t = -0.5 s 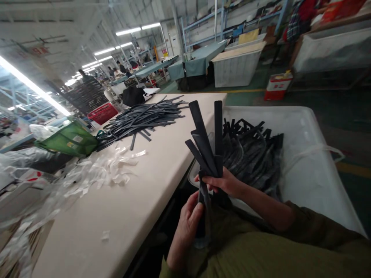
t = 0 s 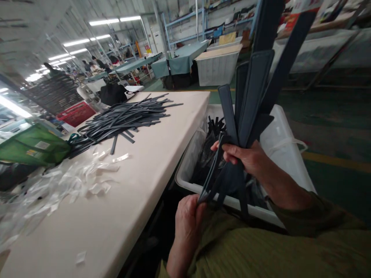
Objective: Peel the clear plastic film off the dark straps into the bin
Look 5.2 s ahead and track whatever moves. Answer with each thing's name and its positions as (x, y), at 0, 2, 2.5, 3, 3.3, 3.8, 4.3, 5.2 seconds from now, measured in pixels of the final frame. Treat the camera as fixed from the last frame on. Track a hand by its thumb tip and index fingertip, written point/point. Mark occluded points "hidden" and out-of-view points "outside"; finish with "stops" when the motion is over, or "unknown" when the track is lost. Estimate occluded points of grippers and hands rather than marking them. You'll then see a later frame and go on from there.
bundle of dark straps: (246, 127) (343, 72) (157, 198) (172, 183) (180, 173) (175, 177) (151, 187) (179, 191)
clear plastic film sleeve: hidden hidden hidden hidden (103, 180) (115, 189) (155, 211) (134, 196)
left hand: (200, 205)/(202, 201) (189, 223)/(188, 216) (148, 213)/(156, 213) (132, 193)/(138, 198) (120, 176)/(116, 185) (124, 195)/(129, 198) (162, 214)/(166, 215) (144, 199)/(147, 204)
right hand: (221, 143)/(218, 147) (271, 106)/(255, 117) (160, 217)/(169, 222) (169, 200)/(175, 204) (175, 187)/(178, 190) (171, 192)/(173, 199) (150, 207)/(155, 207) (179, 209)/(188, 211)

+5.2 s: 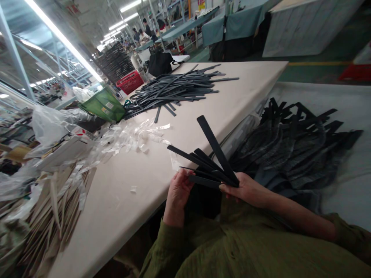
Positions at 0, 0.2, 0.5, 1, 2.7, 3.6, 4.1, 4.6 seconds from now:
bundle of dark straps: (220, 171) (217, 171) (218, 172) (221, 170) (233, 175) hidden hidden (249, 184)
dark strap: (204, 181) (202, 180) (202, 178) (204, 174) (208, 180) (207, 176) (205, 175) (203, 173)
clear plastic film sleeve: (175, 162) (174, 160) (174, 162) (174, 161) (176, 164) (180, 161) (182, 161) (184, 161)
left hand: (184, 167)/(185, 172) (185, 170)/(186, 174) (186, 172)/(187, 175) (184, 167)/(187, 169) (219, 185)/(226, 186) (235, 194)/(243, 200) unknown
right hand: (219, 188)/(226, 193) (217, 184)/(225, 190) (219, 184)/(226, 192) (220, 181)/(226, 189) (229, 192)/(230, 193) unknown

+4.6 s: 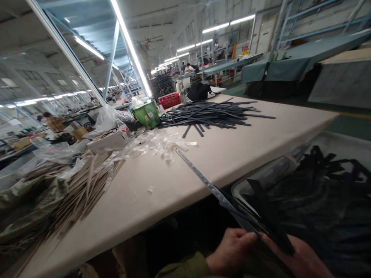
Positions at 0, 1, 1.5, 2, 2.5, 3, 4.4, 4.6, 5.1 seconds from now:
bundle of dark straps: (272, 228) (287, 251) (267, 255) (318, 244) (310, 187) (338, 200) outside outside hidden
dark strap: (220, 198) (217, 188) (224, 193) (224, 226) (260, 246) (281, 235) (349, 170) hidden hidden
clear plastic film sleeve: (204, 179) (210, 181) (218, 184) (221, 221) (258, 250) (280, 238) (344, 172) hidden hidden
left hand: (257, 233)/(263, 246) (254, 227)/(260, 231) (246, 220)/(262, 236) (199, 157)/(201, 156) (260, 226)/(268, 243) (277, 245)/(275, 259) (248, 243)/(245, 235) (244, 240)/(241, 234) (241, 239)/(238, 236)
right hand: (263, 233)/(265, 242) (279, 247)/(273, 242) (274, 252)/(265, 245) (299, 269)/(277, 233) (287, 203)/(270, 197) (301, 210)/(287, 210) outside outside unknown

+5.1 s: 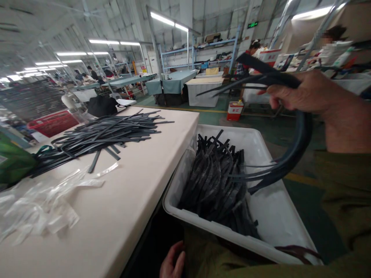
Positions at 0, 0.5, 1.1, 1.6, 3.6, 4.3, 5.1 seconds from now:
bundle of dark straps: (287, 85) (178, 191) (174, 195) (178, 189) (117, 187) (134, 182) (168, 223)
clear plastic film sleeve: hidden hidden hidden (69, 212) (107, 223) (101, 221) (97, 238)
left hand: (184, 249)/(183, 244) (152, 245)/(161, 229) (81, 215)/(82, 217) (52, 216)/(56, 217) unknown
right hand: (266, 84)/(266, 100) (169, 214)/(179, 217) (167, 214)/(174, 223) (170, 203)/(176, 213) (104, 206)/(106, 208) (121, 202)/(124, 204) (163, 250)/(166, 253)

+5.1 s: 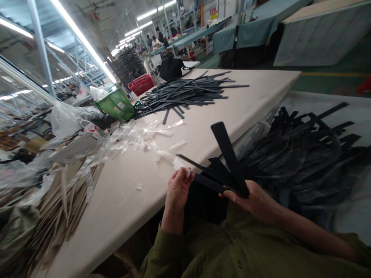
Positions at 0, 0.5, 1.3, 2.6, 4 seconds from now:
bundle of dark straps: (231, 178) (224, 180) (221, 193) (215, 198) (210, 191)
left hand: (184, 167)/(184, 171) (189, 170)/(187, 174) (191, 170)/(193, 176) (195, 172)/(194, 176) (201, 181)/(200, 183)
right hand: (224, 193)/(224, 196) (222, 192)/(222, 196) (231, 191)/(223, 187) (230, 195)/(222, 192) (223, 198)/(225, 204)

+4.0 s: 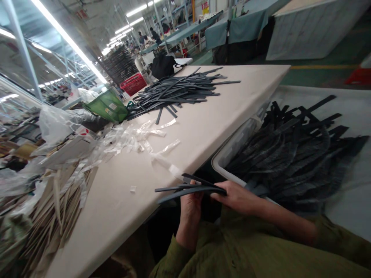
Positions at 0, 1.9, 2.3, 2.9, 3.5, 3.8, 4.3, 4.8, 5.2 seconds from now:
bundle of dark straps: (203, 190) hidden (236, 208) (275, 160) (265, 191) (256, 172) (241, 143) (258, 144) (309, 145)
dark strap: (196, 178) (198, 192) (192, 179) (196, 177) (202, 182) (203, 203) (226, 206) (225, 201) (250, 183)
clear plastic film sleeve: (172, 168) (176, 175) (174, 165) (178, 166) (194, 174) (200, 200) (225, 214) (223, 212) (246, 191)
left hand: (193, 180)/(193, 183) (226, 210)/(230, 206) (227, 203)/(228, 200) (214, 185)/(215, 185) (191, 166)/(194, 164) (155, 140)/(158, 138) (221, 180)/(225, 181) (228, 185)/(230, 183) (237, 205)/(238, 212)

